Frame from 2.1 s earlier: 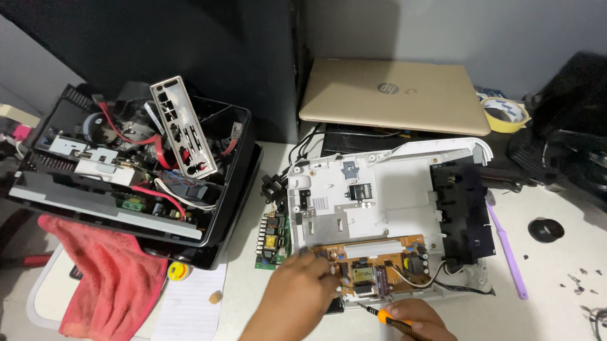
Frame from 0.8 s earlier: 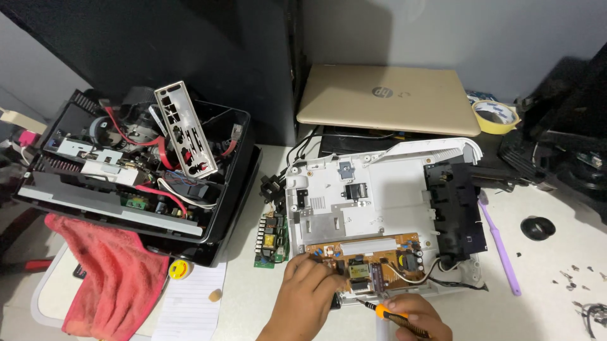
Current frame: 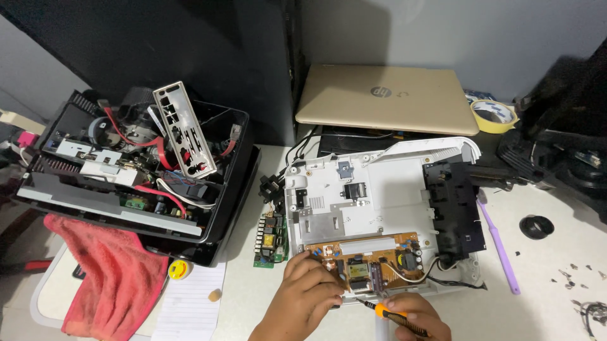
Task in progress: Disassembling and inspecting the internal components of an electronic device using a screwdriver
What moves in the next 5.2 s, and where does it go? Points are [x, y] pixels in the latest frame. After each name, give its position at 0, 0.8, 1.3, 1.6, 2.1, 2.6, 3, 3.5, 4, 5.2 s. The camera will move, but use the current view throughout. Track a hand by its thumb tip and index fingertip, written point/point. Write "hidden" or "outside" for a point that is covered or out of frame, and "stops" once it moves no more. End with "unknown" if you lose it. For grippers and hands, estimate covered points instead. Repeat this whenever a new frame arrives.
left hand: [344, 297]/[342, 292] [340, 289]/[340, 289] [342, 292]/[346, 291] [349, 295]/[343, 297] [343, 292]/[344, 253] [340, 289]/[338, 245] [343, 287]/[338, 236] [338, 283]/[338, 234] [337, 296]/[342, 259] [329, 292]/[336, 292]

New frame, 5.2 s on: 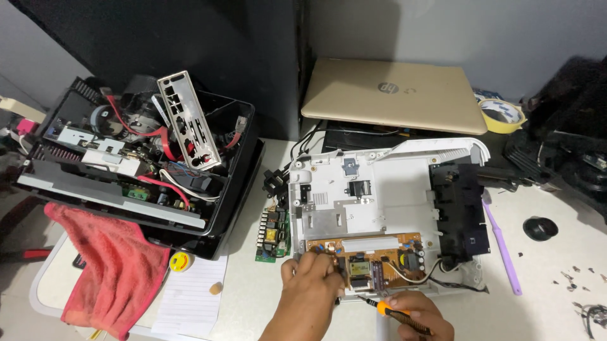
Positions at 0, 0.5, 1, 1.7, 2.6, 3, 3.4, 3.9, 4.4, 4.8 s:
orange and black screwdriver: [389, 311] [388, 308] [390, 310] [388, 310] [379, 312] [379, 313] [388, 310] [391, 307] [398, 299] [400, 299]
white device chassis with orange circuit board: [385, 217] [385, 217] [385, 217] [385, 217] [385, 217] [385, 217] [387, 219] [394, 227] stops
left hand: [331, 289]/[338, 290] [345, 288]/[343, 276] [338, 281]/[334, 276] [338, 276]/[336, 269] [339, 272]/[342, 270] [345, 272]/[347, 267] [342, 270]/[331, 272] [341, 268]/[343, 276] [345, 278]/[339, 275] [346, 278]/[339, 277]
right hand: [408, 326]/[411, 306] [409, 322]/[411, 307] [406, 322]/[412, 309] [411, 322]/[412, 310] [392, 328]/[394, 320] [390, 333]/[394, 323] [415, 327]/[400, 315] [409, 323]/[413, 311] [422, 310]/[428, 297] [425, 311]/[430, 298]

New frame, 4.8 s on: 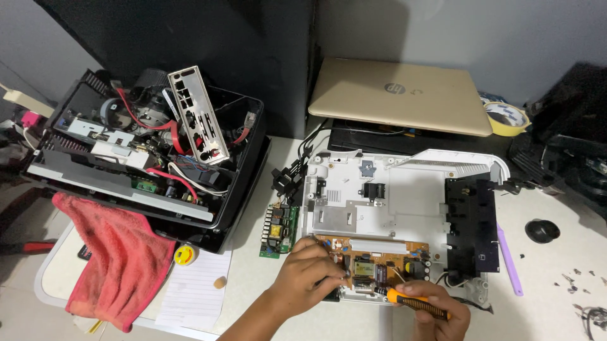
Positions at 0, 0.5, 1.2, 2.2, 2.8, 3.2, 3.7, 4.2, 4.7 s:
orange and black screwdriver: [401, 298] [401, 299] [400, 300] [395, 300] [371, 303] [360, 300] [360, 297] [355, 296] [356, 288]
left hand: [348, 277]/[341, 275] [348, 279]/[350, 282] [345, 273]/[342, 282] [339, 274]/[325, 286] [326, 269]/[333, 264] [323, 277]/[334, 268] [327, 272]/[337, 265] [331, 270]/[340, 261] [321, 276]/[333, 280]
right hand: [427, 311]/[432, 299] [425, 313]/[431, 300] [425, 309]/[431, 299] [418, 313]/[422, 300] [381, 321]/[385, 314] [364, 320]/[370, 314] [365, 321]/[364, 307] [358, 315]/[358, 305] [359, 296]/[364, 286]

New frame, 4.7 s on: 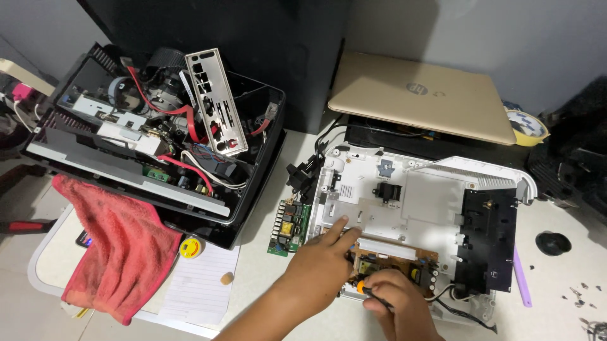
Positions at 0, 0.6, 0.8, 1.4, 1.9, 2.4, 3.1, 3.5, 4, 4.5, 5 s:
orange and black screwdriver: [368, 291] [368, 292] [353, 292] hidden hidden hidden [358, 296] [377, 292] [374, 289] [354, 289] [344, 284]
left hand: [329, 276]/[341, 280] [350, 286]/[343, 281] [342, 284]/[341, 282] [347, 282]/[348, 278] [352, 285]/[346, 290] [355, 283]/[344, 284] [345, 284]/[343, 281] [342, 281]/[344, 281] [342, 282]/[345, 280] [346, 282]/[344, 280] [356, 293]/[349, 256]
right hand: [370, 299]/[377, 290] [370, 301]/[380, 298] [345, 305]/[355, 301] [339, 332]/[336, 303] [339, 329]/[339, 314] [341, 310]/[327, 300] [365, 311]/[361, 287] [387, 304]/[395, 291] [381, 300]/[386, 289] [355, 302]/[353, 293] [353, 290]/[348, 270]

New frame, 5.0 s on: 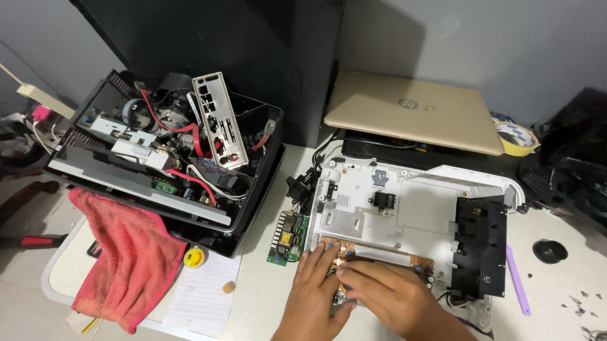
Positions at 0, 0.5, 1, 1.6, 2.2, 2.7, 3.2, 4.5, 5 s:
orange and black screwdriver: [340, 288] [364, 302] [381, 312] [374, 315] [370, 320] [366, 321] [361, 331] [372, 308] [373, 302]
white device chassis with orange circuit board: [404, 241] [405, 237] [410, 230] stops
left hand: [354, 299]/[347, 263] [361, 303]/[341, 278] [373, 305]/[359, 275] [372, 299]/[355, 287] [363, 302]/[354, 292] [356, 308]/[352, 292] [360, 307]/[352, 297] [371, 306]/[356, 292] [371, 305]/[358, 287]
right hand: [349, 294]/[344, 274] [345, 301]/[344, 281] [399, 322]/[383, 313] [382, 326]/[373, 320] [371, 334]/[371, 320] [360, 330]/[359, 318] [364, 324]/outside [373, 317]/[377, 317] [381, 322]/[370, 288]

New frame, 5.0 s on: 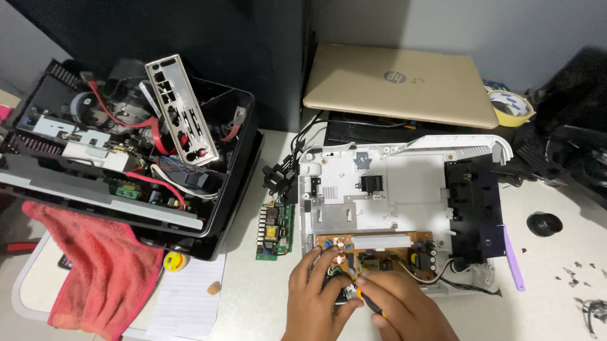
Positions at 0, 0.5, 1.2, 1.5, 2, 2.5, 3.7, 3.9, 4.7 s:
orange and black screwdriver: [365, 297] [362, 290] [366, 284] [365, 287] [364, 291] [363, 292] [362, 280] [368, 291] [382, 283]
right hand: [375, 318]/[361, 282] [376, 312]/[366, 298] [390, 302]/[375, 288] [371, 305]/[370, 295] [371, 308]/[370, 297] [351, 304]/[370, 294] [372, 309]/[369, 290] [383, 310]/[371, 289] [379, 294]/[391, 274]

